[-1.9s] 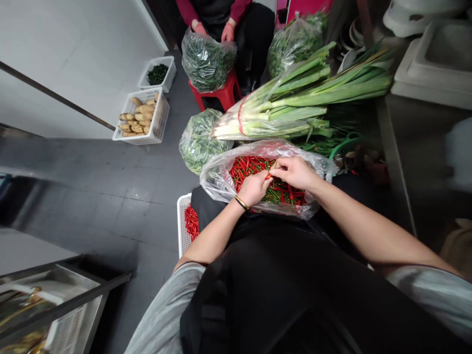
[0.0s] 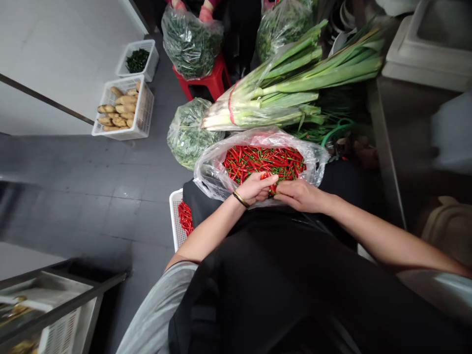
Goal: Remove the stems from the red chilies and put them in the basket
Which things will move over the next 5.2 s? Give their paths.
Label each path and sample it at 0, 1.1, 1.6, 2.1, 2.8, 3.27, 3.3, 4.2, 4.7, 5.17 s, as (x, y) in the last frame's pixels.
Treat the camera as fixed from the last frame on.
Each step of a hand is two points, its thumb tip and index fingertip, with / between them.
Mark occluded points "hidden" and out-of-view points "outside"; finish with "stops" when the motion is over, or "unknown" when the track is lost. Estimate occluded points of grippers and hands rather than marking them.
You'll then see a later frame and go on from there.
handful of red chilies: (270, 184) (259, 187) (246, 183) (240, 184) (253, 190) (234, 181) (234, 181) (247, 190) (232, 184) (236, 184)
left hand: (282, 176)/(269, 184) (271, 184)/(262, 191) (259, 182)/(251, 185) (248, 173)/(245, 179) (272, 191)/(264, 195) (245, 177)/(241, 181) (247, 176)/(243, 181) (259, 180)/(254, 188) (243, 181)/(242, 182) (247, 177)/(247, 179)
right hand: (273, 199)/(280, 205) (271, 203)/(271, 205) (265, 189)/(269, 190) (267, 193)/(271, 190) (265, 179)/(268, 184) (260, 170)/(264, 171) (260, 171)/(264, 172) (261, 190)/(262, 192) (246, 182)/(252, 186) (253, 170)/(257, 170)

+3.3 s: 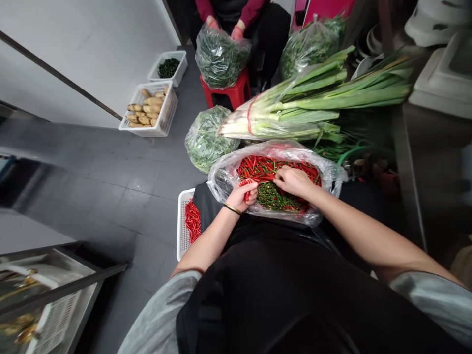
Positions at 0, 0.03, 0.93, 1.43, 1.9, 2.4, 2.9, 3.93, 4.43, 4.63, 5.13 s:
handful of red chilies: (248, 188) (248, 188) (259, 198) (246, 191) (249, 190) (244, 194) (256, 195) (178, 202) hidden hidden hidden
left hand: (259, 185)/(254, 189) (262, 184)/(256, 188) (271, 190)/(265, 197) (257, 189)/(255, 190) (261, 186)/(259, 188) (250, 186)/(253, 184) (269, 186)/(271, 187) (190, 199)/(188, 200) (244, 179)/(244, 176) (289, 190)/(285, 190) (272, 186)/(269, 188)
right hand: (273, 180)/(276, 182) (273, 181)/(277, 183) (272, 200)/(273, 202) (258, 190)/(263, 195) (266, 180)/(270, 180) (270, 183)/(275, 187) (272, 177)/(272, 175) (282, 174)/(281, 173) (290, 175)/(291, 176) (289, 176)/(292, 179) (284, 179)/(288, 176)

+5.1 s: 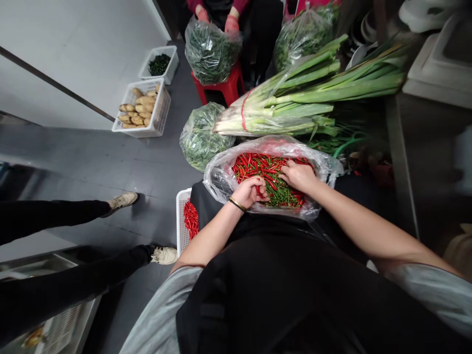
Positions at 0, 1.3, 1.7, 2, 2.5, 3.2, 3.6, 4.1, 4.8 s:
handful of red chilies: (259, 191) (264, 180) (251, 188) (249, 185) (259, 183) (264, 189) (249, 186) (263, 186) (266, 204)
left hand: (268, 184)/(265, 186) (277, 183)/(273, 184) (260, 188)/(263, 189) (259, 177)/(260, 182) (273, 181)/(264, 189) (279, 193)/(274, 193) (258, 184)/(258, 189) (278, 189)/(273, 192) (283, 215)/(270, 215)
right hand: (281, 175)/(285, 173) (274, 172)/(278, 176) (273, 181)/(277, 180) (280, 181)/(282, 181) (274, 187)/(278, 190) (275, 174)/(282, 186) (283, 195)/(283, 193) (278, 189)/(282, 193) (275, 205)/(289, 213)

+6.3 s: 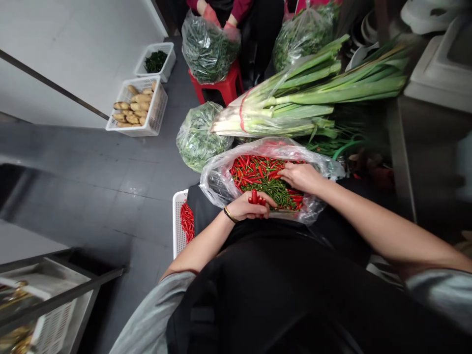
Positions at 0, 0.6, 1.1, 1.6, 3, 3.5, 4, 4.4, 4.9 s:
handful of red chilies: (257, 199) (255, 187) (264, 202) (252, 198) hidden hidden hidden hidden hidden
handful of red chilies: hidden hidden hidden hidden hidden (261, 179) (264, 218) (251, 214) (243, 206)
left hand: (267, 208)/(274, 207) (267, 184)/(263, 188) (278, 210)/(269, 209) (265, 200)/(270, 197) (182, 221)/(173, 216) (261, 184)/(260, 181) (265, 225)/(268, 228) (259, 218)/(252, 223) (251, 195)/(248, 197)
right hand: (280, 176)/(279, 175) (270, 198)/(267, 192) (273, 197)/(279, 205) (281, 172)/(281, 173) (262, 180)/(267, 180) (265, 181)/(268, 182) (265, 217)/(272, 228) (254, 211)/(265, 219) (251, 183)/(257, 185)

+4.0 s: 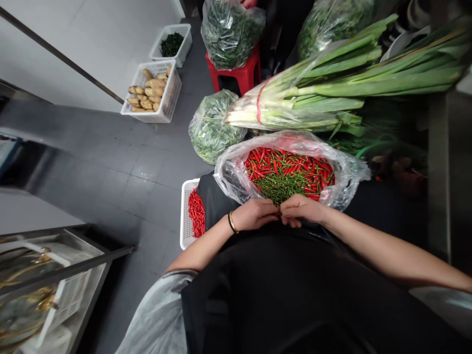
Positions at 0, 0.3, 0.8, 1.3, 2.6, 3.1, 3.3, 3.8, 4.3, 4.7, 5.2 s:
clear plastic bag of chilies: (289, 174) (289, 174) (289, 174) (289, 174) (289, 174) (289, 174) (289, 174) (291, 173) (304, 170) (295, 173) (292, 177)
handful of red chilies: (278, 212) (265, 207) (256, 198) (257, 197) (262, 187) (274, 192) (264, 188) (219, 164) (223, 156) (212, 156) hidden
left hand: (279, 220)/(281, 223) (274, 212)/(266, 217) (267, 188)/(262, 190) (264, 188)/(263, 195) (275, 195)/(273, 194) (277, 188)/(278, 192) (267, 185)/(268, 191) (229, 162)/(222, 169) (232, 144)/(229, 156) (221, 148)/(217, 157) (279, 197)/(275, 195)
right hand: (280, 212)/(285, 223) (268, 205)/(279, 214) (265, 177)/(270, 179) unknown

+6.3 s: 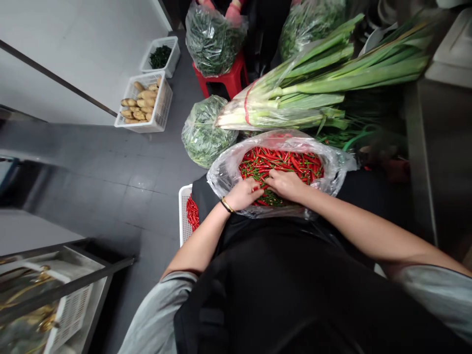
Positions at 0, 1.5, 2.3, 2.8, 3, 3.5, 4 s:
handful of red chilies: (257, 188) (267, 178) (268, 176) (266, 177) (269, 186) (250, 173) (265, 183)
left hand: (265, 193)/(257, 198) (281, 180)/(272, 185) (280, 172)/(273, 179) (283, 185)/(275, 181) (287, 192)/(278, 197) (267, 179)/(257, 178) (279, 193)/(274, 189)
right hand: (269, 185)/(271, 184) (292, 183)/(292, 183) (280, 205)/(283, 210) (283, 180)/(286, 182) (283, 183)/(287, 187) (268, 175)/(273, 176) (278, 188)/(286, 192)

